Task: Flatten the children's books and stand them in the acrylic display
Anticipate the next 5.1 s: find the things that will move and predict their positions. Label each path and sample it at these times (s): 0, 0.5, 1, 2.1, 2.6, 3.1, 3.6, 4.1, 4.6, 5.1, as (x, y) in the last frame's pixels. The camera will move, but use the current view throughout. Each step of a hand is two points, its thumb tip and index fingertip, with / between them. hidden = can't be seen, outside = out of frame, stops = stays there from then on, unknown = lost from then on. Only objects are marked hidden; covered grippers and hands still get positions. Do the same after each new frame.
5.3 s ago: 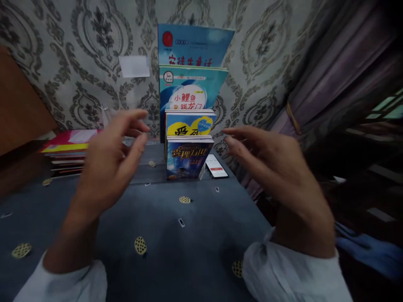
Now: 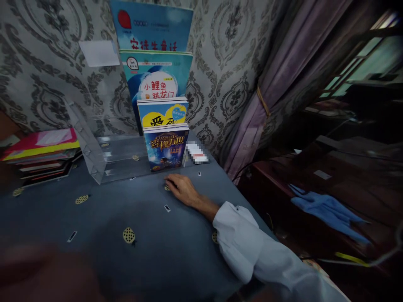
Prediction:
pink children's picture book: (45, 140) (45, 140) hidden hidden hidden (43, 134) (35, 146) (32, 175) (41, 217) (58, 219)

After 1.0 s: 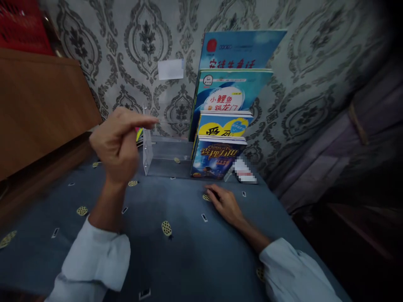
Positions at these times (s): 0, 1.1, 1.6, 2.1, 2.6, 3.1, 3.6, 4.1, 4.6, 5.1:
pink children's picture book: hidden hidden hidden (118, 128) (113, 136) (110, 156) (110, 188) (114, 193) (132, 224) (184, 222)

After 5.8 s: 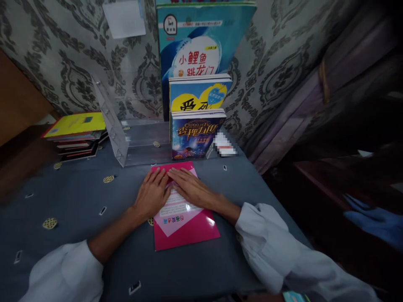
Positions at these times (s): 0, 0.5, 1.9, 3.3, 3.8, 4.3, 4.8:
left hand: (170, 185)/(170, 174) (170, 185)/(170, 175) (171, 185)/(175, 170) (154, 213)/(161, 192) (172, 195)/(175, 178) (193, 189)/(197, 175) (199, 210)/(206, 196)
right hand: (173, 187)/(164, 175) (190, 175)/(183, 165) (189, 175)/(184, 166) (189, 175)/(183, 166) (195, 168)/(187, 162) (198, 165)/(190, 154) (198, 167)/(190, 156)

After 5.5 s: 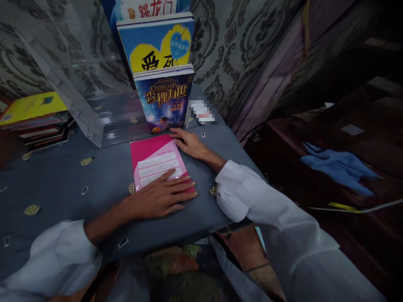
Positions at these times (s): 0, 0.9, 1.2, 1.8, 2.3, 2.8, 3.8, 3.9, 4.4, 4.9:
pink children's picture book: (160, 170) (160, 170) (160, 170) (160, 170) (160, 170) (160, 170) (152, 178) (159, 159) (161, 134) (164, 162)
left hand: (184, 207)/(196, 195) (135, 151)/(141, 143) (133, 151)/(139, 140) (136, 153)/(140, 142) (137, 154)/(142, 145) (138, 155)/(144, 147) (136, 158)/(150, 159) (133, 157)/(149, 161) (133, 159)/(147, 165) (136, 177)/(139, 196)
right hand: (175, 140)/(167, 129) (168, 146)/(162, 144) (138, 161)/(131, 157) (139, 216)/(127, 207) (168, 222)/(150, 206) (188, 221)/(180, 195) (170, 168)/(171, 162) (171, 143)/(177, 146) (179, 137)/(185, 136) (177, 152)/(184, 152)

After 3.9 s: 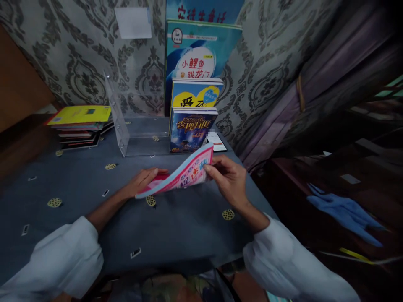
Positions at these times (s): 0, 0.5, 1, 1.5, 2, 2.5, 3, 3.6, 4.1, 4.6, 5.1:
pink children's picture book: (183, 174) (187, 154) (185, 179) (185, 189) (185, 189) (185, 189) (185, 189) (185, 189) (185, 189) (185, 189) (185, 183)
left hand: (159, 169)/(167, 175) (161, 171)/(167, 179) (162, 187)/(157, 206) (158, 167)/(161, 170) (160, 170)/(163, 162) (160, 171)/(162, 161) (162, 172)/(164, 162) (170, 171)/(172, 161) (181, 171)/(187, 162) (188, 170)/(193, 163) (187, 165)/(192, 159)
right hand: (203, 163)/(204, 166) (204, 160)/(208, 159) (200, 171)/(203, 173) (194, 175)/(201, 180) (189, 175)/(185, 170) (183, 171)/(179, 160) (194, 164)/(187, 157) (195, 164)/(187, 156) (196, 162)/(188, 156) (200, 159)/(191, 153) (203, 159)/(193, 152)

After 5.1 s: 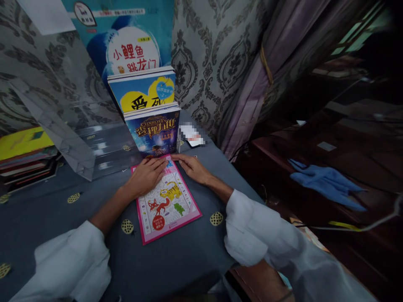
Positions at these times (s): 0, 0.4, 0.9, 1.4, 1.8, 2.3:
left hand: (164, 172)/(170, 163) (169, 170)/(171, 161) (170, 172)/(174, 164) (170, 173)/(174, 165) (171, 177)/(178, 172) (173, 188)/(181, 181)

